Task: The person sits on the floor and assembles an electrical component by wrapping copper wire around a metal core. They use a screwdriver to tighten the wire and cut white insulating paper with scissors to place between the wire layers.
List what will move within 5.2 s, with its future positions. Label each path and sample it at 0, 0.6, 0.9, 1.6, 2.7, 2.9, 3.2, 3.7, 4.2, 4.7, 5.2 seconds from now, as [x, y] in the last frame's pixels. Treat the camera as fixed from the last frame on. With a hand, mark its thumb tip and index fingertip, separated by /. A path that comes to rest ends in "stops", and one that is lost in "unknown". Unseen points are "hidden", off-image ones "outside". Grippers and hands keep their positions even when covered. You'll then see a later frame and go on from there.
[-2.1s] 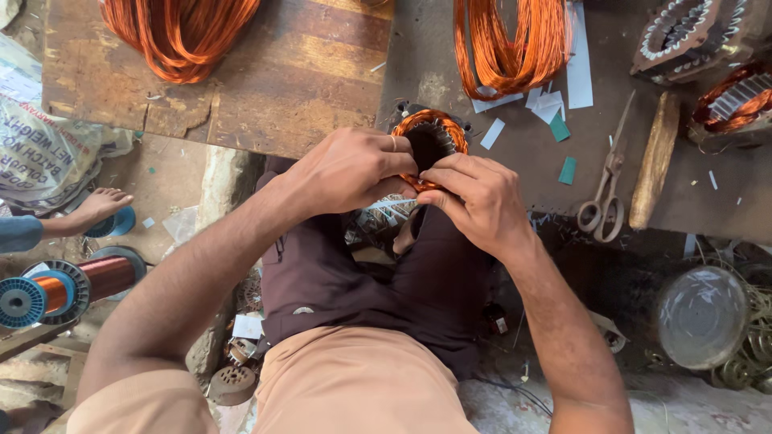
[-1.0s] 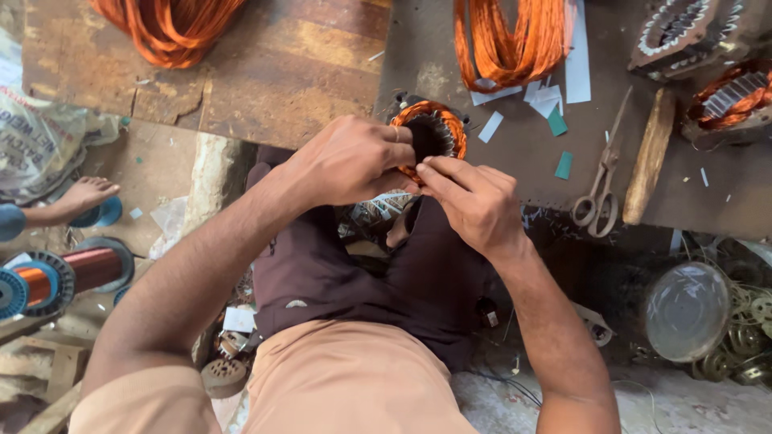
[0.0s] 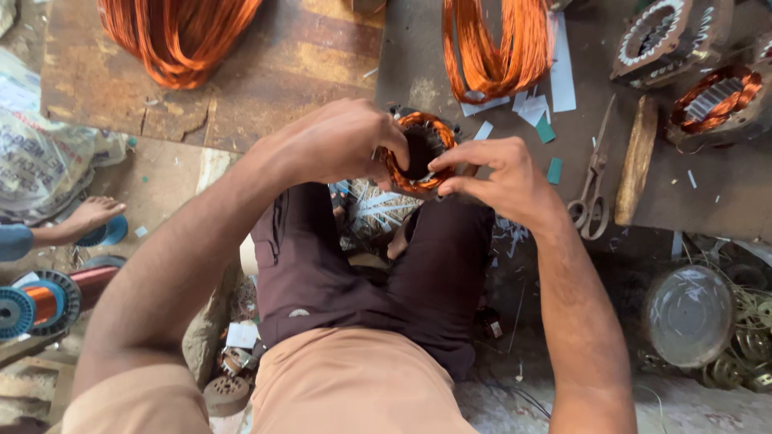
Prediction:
round copper-wound stator: [419, 151] [423, 152] [425, 153] [426, 148] [490, 258] [482, 259] hidden hidden hidden hidden [491, 268]
left hand: [389, 183]/[408, 164] [412, 133]/[395, 123] [419, 131]/[393, 118] [401, 275]/[402, 270] [505, 219]/[505, 177] [500, 225]/[515, 178] [490, 218]/[501, 177] [473, 221]/[486, 182] [472, 221]/[484, 179] [486, 220]/[499, 179] [487, 230]/[502, 187]
right hand: [442, 189]/[437, 163] [442, 133]/[454, 128] [464, 127]/[469, 123] [425, 209]/[432, 162] [477, 280]/[484, 279] [458, 278]/[464, 276] [455, 270]/[462, 269] [455, 253]/[461, 252] [453, 240]/[460, 240] [458, 250]/[465, 246] [535, 271]/[534, 267]

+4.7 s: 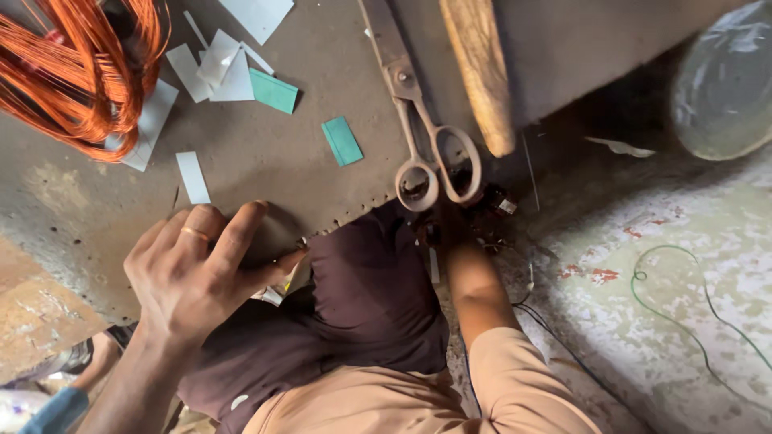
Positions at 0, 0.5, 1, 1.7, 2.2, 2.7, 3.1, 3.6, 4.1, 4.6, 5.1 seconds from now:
left hand: [298, 248]/[259, 199] [295, 273]/[256, 224] [291, 285]/[244, 230] [294, 295]/[250, 250] [232, 271]/[230, 243] [94, 304]/[85, 295] [87, 289]/[77, 278] [90, 289]/[82, 281] [97, 284]/[87, 277] [101, 281]/[85, 275] [125, 272]/[116, 256]
right hand: [410, 160]/[417, 147] [487, 151]/[484, 145] [347, 205]/[369, 149] [367, 162]/[371, 140] [355, 161]/[359, 140] [367, 153]/[374, 136] [303, 205]/[296, 184] [223, 229]/[215, 218] [229, 226]/[219, 219] [233, 215]/[227, 206] [257, 201]/[247, 195]

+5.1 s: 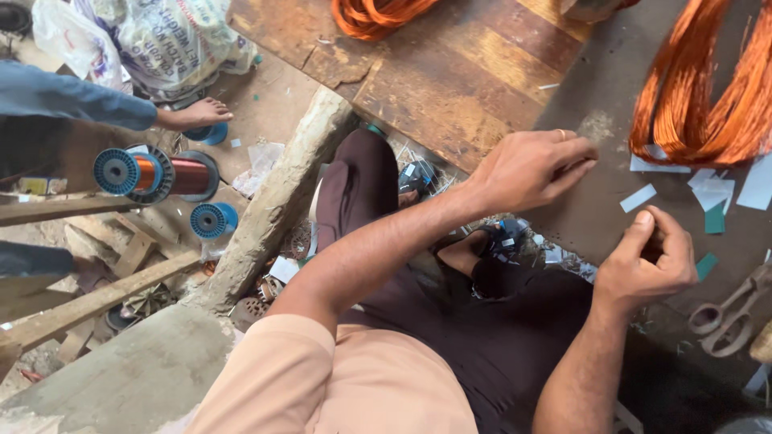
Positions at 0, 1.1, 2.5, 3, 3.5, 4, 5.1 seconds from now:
grey block stator with copper coils: [595, 7] [595, 7] [488, 96] [495, 159] [507, 152] [475, 163] [492, 172]
left hand: [586, 169]/[588, 156] [567, 162]/[611, 134] [584, 46]/[577, 10] [567, 213]/[575, 136] [606, 175]/[590, 142] [551, 178]/[562, 118] [544, 181]/[567, 127]
right hand: [644, 222]/[644, 214] [648, 205]/[653, 200] [643, 226]/[650, 220] [639, 228]/[648, 223] [635, 231]/[643, 226] [638, 231]/[645, 225] [642, 240]/[648, 236]

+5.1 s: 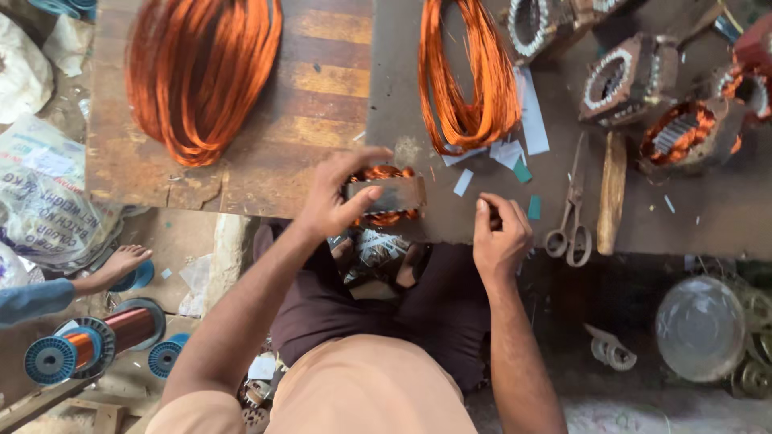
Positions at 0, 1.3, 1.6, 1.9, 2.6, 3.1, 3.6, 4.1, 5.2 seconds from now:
grey block stator with copper coils: [385, 195] [381, 195] [379, 197] [379, 201] [381, 196] [409, 177] [396, 176] [398, 177] [392, 164]
red-handled screwdriver: hidden hidden hidden [530, 114] [472, 201] [435, 257] [401, 243] [392, 236] [395, 236]
left hand: [382, 193]/[382, 149] [371, 203]/[351, 172] [371, 207]/[353, 176] [374, 208]/[354, 174] [392, 229]/[360, 165] [431, 179]/[402, 122] [409, 187]/[383, 148] [414, 169]/[407, 135] [404, 134]/[402, 122]
right hand: [484, 200]/[486, 195] [521, 163]/[524, 160] [529, 115]/[536, 102] [560, 117]/[566, 114] [514, 202]/[519, 188] [439, 269]/[440, 253] [405, 256]/[405, 235] [378, 228]/[389, 216] [362, 293]/[407, 297]

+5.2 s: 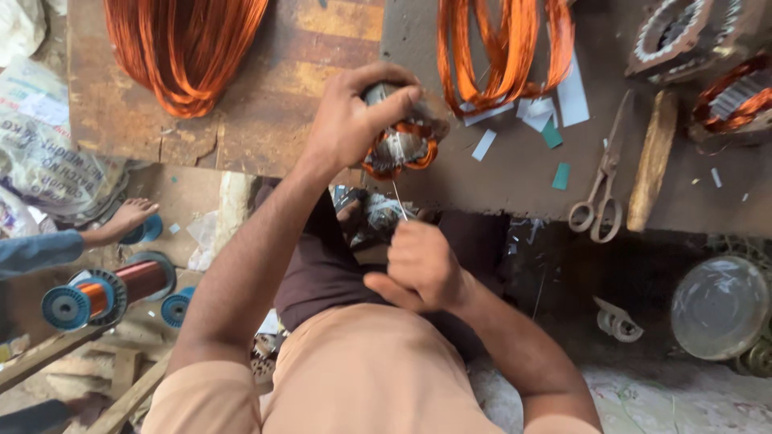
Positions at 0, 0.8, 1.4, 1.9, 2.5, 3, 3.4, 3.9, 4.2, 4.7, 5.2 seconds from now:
grey block stator with copper coils: [403, 130] [437, 136] [424, 126] [416, 137] [426, 135] [430, 133] [437, 133] [424, 132] [417, 147] [419, 152] [427, 146]
red-handled screwdriver: [403, 215] [414, 203] [422, 195] [396, 208] [437, 203] [436, 202] [436, 193] [548, 175] [606, 111] [617, 115] [617, 115]
left hand: [417, 96]/[415, 81] [462, 135]/[457, 114] [446, 110]/[445, 92] [436, 116]/[432, 96] [453, 110]/[446, 95] [466, 115]/[458, 93] [470, 128]/[462, 109] [424, 147]/[399, 93] [423, 174]/[377, 107] [309, 117]/[306, 114] [414, 142]/[400, 103]
right hand: [365, 275]/[414, 281] [368, 209]/[404, 225] [379, 246]/[422, 259] [364, 264]/[405, 275] [390, 258]/[436, 269] [388, 253]/[431, 266] [391, 241]/[427, 254] [503, 198]/[526, 233] [565, 128]/[570, 149] [527, 156]/[531, 165] [529, 154]/[533, 154]

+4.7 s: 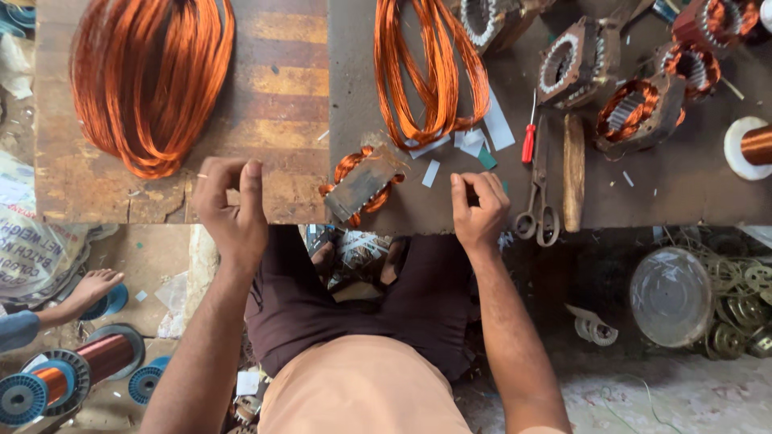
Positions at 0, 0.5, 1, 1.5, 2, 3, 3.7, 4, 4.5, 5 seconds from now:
large metal scissors: [539, 187] [539, 187] [539, 187] [539, 187] [539, 187] [539, 187] [501, 268] [486, 273] [433, 307] [418, 327]
white insulating paper sheet: hidden hidden hidden hidden [435, 30] [446, 184] [442, 201] [442, 224] [453, 199] [447, 202]
left hand: [262, 167]/[259, 165] [357, 175]/[340, 145] [370, 91]/[364, 78] outside [410, 96]/[429, 79] [429, 249]/[424, 210] [423, 258]/[432, 238] [426, 255]/[422, 239] [436, 229]/[430, 187] [430, 251]/[429, 205]
right hand: [457, 176]/[462, 183] [458, 174]/[462, 174] [464, 172]/[467, 169] [473, 171]/[480, 164] [468, 171]/[475, 162] [524, 223]/[535, 214] [473, 285]/[473, 289] [453, 294]/[455, 294] [407, 328]/[408, 327] [398, 374]/[394, 357]

